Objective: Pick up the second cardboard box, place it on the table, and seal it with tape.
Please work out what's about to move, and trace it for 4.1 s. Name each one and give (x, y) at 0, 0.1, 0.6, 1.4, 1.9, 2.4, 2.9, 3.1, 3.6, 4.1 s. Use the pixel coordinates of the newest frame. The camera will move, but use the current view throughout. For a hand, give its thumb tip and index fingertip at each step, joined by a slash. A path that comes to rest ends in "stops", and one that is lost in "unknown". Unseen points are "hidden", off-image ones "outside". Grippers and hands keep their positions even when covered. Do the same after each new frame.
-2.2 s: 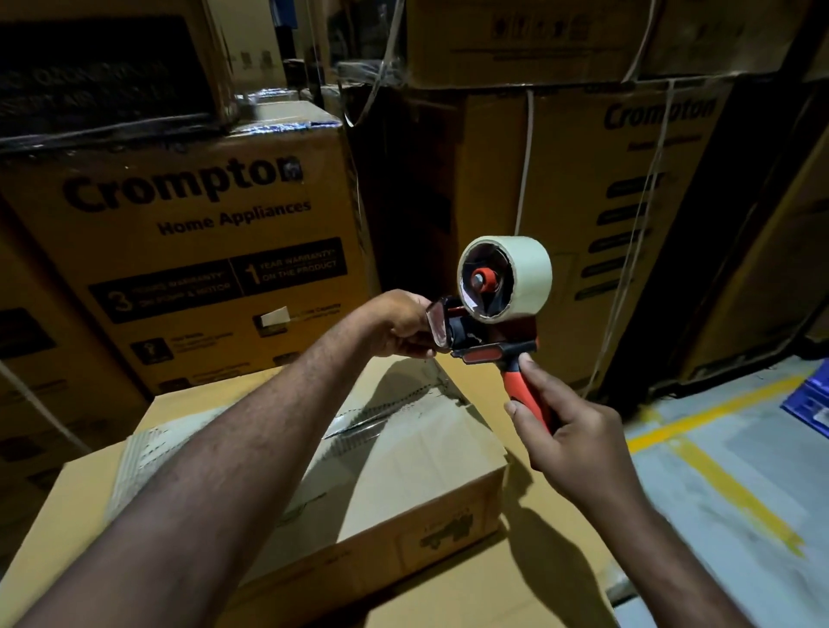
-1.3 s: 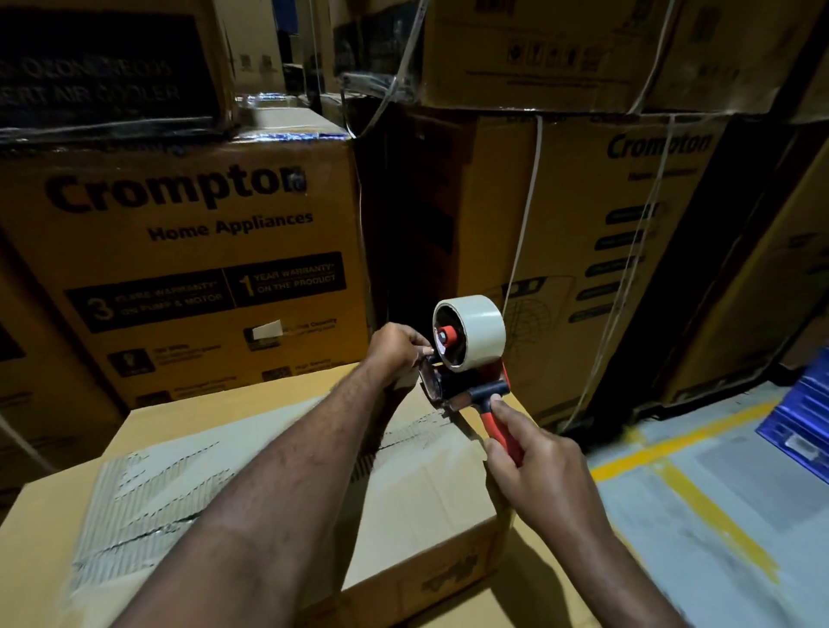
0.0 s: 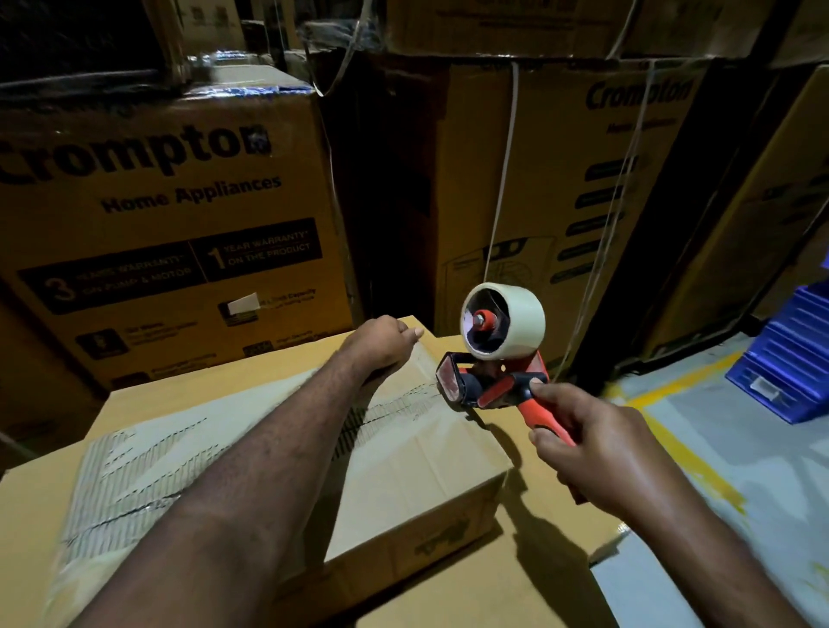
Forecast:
red tape dispenser with tape roll: (500, 368) (505, 371) (511, 380) (541, 409) (572, 439) (593, 478) (603, 509) (623, 531) (628, 561) (592, 532)
left hand: (420, 326)/(405, 351) (422, 326)/(408, 345) (445, 353)/(442, 351) (467, 381)/(470, 370) (479, 384)/(468, 387) (511, 487)/(516, 419) (486, 495)/(515, 424) (485, 492)/(513, 428) (481, 499)/(514, 429) (536, 503)/(521, 428)
right hand: (529, 430)/(529, 377) (535, 436)/(535, 381) (538, 439)/(535, 383) (583, 477)/(569, 412) (625, 517)/(609, 447) (645, 578)/(625, 502) outside/(641, 556) outside/(671, 585) outside/(646, 602) outside/(616, 566)

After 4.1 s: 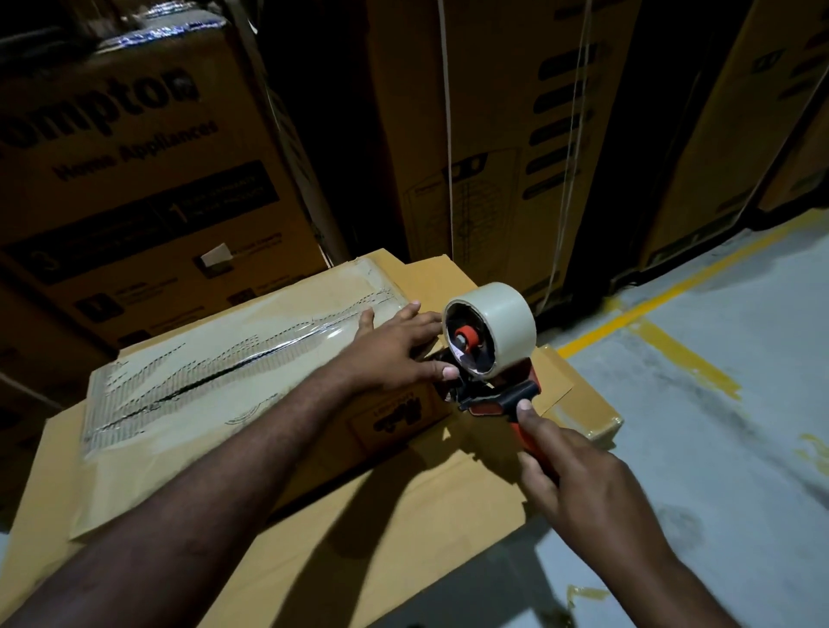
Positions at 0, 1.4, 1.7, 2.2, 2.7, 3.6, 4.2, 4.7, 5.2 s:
red tape dispenser with tape roll: (492, 377) (524, 370) (424, 376) (351, 383) (301, 409) (301, 409) (343, 375) (354, 350) (363, 371)
left hand: (458, 368)/(454, 316) (414, 353)/(410, 326) (324, 373)/(321, 332) (312, 373)/(284, 336) (317, 381)/(279, 342) (282, 336)/(245, 285) (283, 334)/(250, 285) (274, 339)/(244, 291) (260, 308)/(241, 302)
right hand: (520, 470)/(516, 402) (539, 423)/(544, 383) (434, 409)/(447, 380) (358, 403)/(369, 389) (297, 357)/(291, 348) (253, 395)/(270, 359) (348, 419)/(338, 386) (339, 378)/(341, 356) (216, 421)/(248, 365)

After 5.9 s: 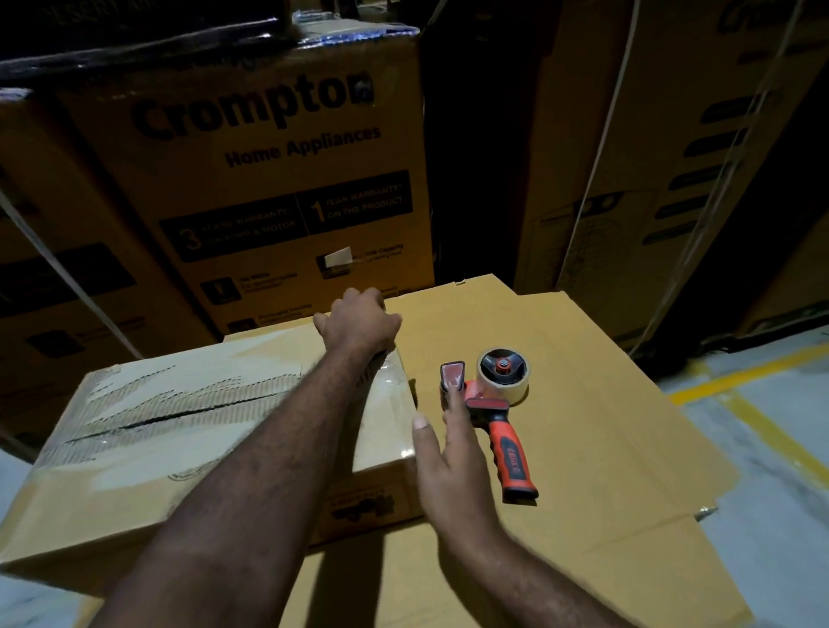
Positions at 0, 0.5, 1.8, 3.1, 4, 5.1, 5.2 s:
small cardboard box with torn top and barcode label: (214, 443) (214, 443) (246, 456) (274, 435) (379, 305) outside outside
left hand: (398, 314)/(382, 306) (402, 306)/(392, 318) (432, 443)/(376, 377) (342, 486)/(192, 533) (315, 292)/(131, 268) outside outside
right hand: (415, 417)/(451, 375) (396, 424)/(416, 389) (363, 338)/(371, 299) (371, 416)/(365, 328) (498, 199)/(511, 117) outside outside

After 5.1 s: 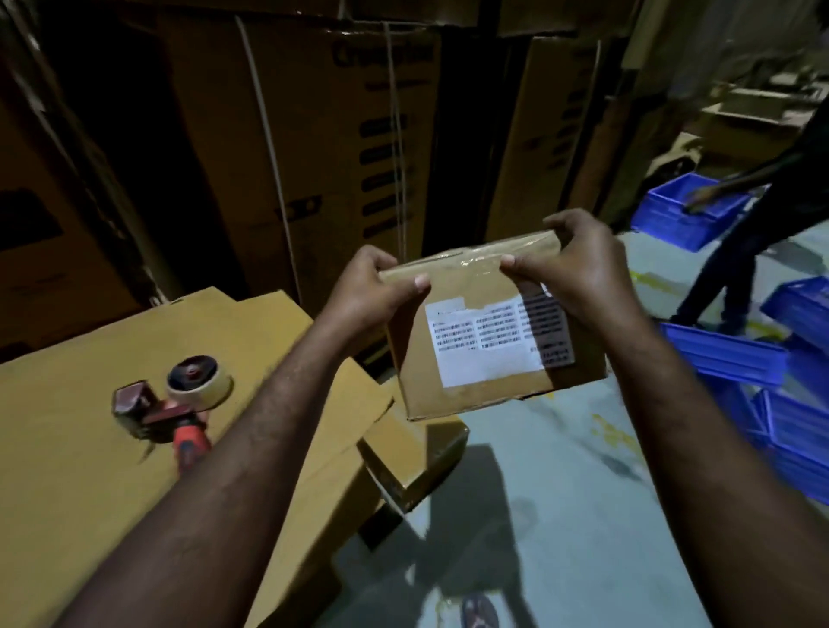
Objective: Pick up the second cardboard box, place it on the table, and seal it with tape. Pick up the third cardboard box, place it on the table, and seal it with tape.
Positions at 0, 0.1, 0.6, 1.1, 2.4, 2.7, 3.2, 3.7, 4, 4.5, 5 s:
small cardboard box with torn top and barcode label: (490, 324) (499, 337) (471, 400) (409, 391) (399, 402) (399, 402) (399, 402) hidden hidden hidden hidden
left hand: (428, 276)/(399, 266) (448, 290)/(422, 283) (475, 346)/(434, 337) (432, 399)/(413, 387) (486, 416)/(476, 411) (467, 483)/(457, 469) outside outside unknown
right hand: (500, 256)/(544, 218) (515, 271)/(550, 238) (512, 340)/(512, 316) (470, 383)/(469, 369) (476, 400)/(464, 398) (462, 456)/(446, 450) outside outside outside unknown

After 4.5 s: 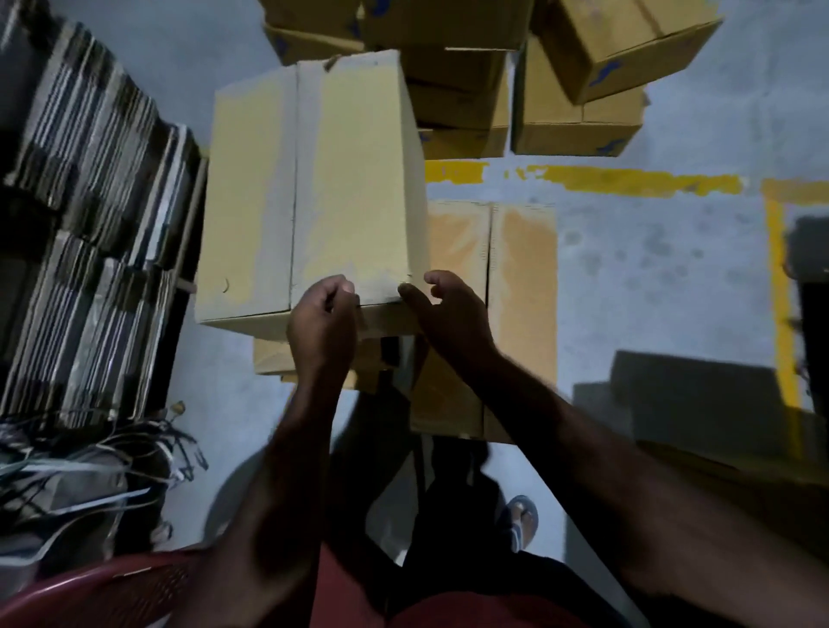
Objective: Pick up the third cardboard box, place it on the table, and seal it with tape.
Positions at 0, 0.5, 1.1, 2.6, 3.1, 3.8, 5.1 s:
large pale yellow cardboard box: (311, 197) (315, 199) (418, 220) hidden outside outside outside
left hand: (349, 288)/(357, 304) (266, 284)/(209, 304) (296, 220)/(258, 234) unknown
right hand: (403, 287)/(425, 277) (378, 281)/(400, 276) (497, 224)/(538, 123) unknown

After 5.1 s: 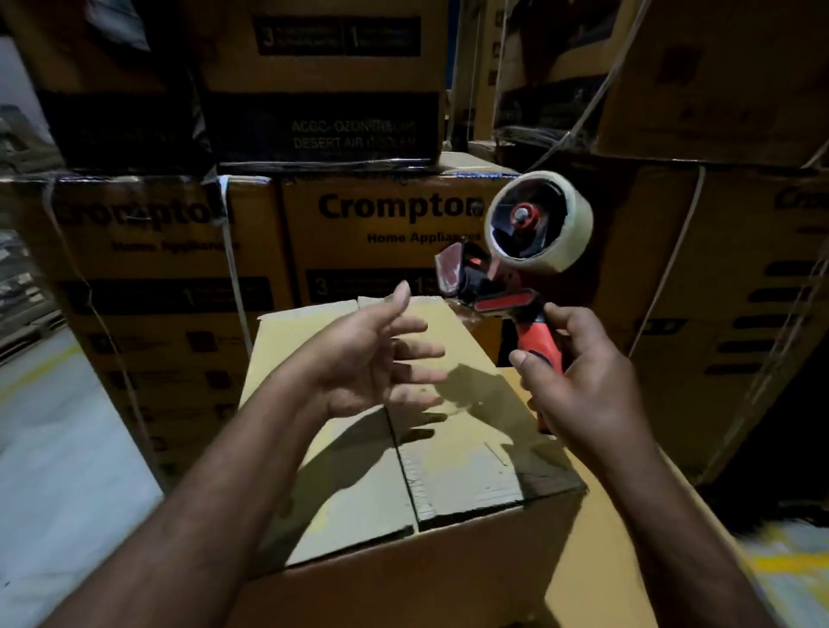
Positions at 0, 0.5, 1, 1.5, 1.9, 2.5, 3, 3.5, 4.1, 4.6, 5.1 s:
red tape dispenser with tape roll: (518, 282) (458, 287) (447, 280) (393, 278) (364, 279) (348, 286) (346, 285) (339, 289) (346, 298) (341, 302) (347, 324)
left hand: (415, 291)/(432, 337) (387, 301)/(408, 322) (367, 318)/(385, 316) (344, 303)/(357, 299) (343, 299)/(354, 294) (343, 294)/(352, 292) (340, 304)/(356, 306) (347, 304)/(348, 314) (359, 303)/(355, 310) (370, 320)/(377, 314) (371, 318)/(380, 310)
right hand: (515, 352)/(544, 301) (456, 358)/(484, 310) (450, 352)/(475, 302) (400, 342)/(419, 294) (367, 332)/(387, 295) (347, 332)/(367, 297) (349, 332)/(365, 296) (346, 331)/(357, 295) (358, 343)/(366, 302) (350, 348)/(360, 303) (359, 372)/(369, 320)

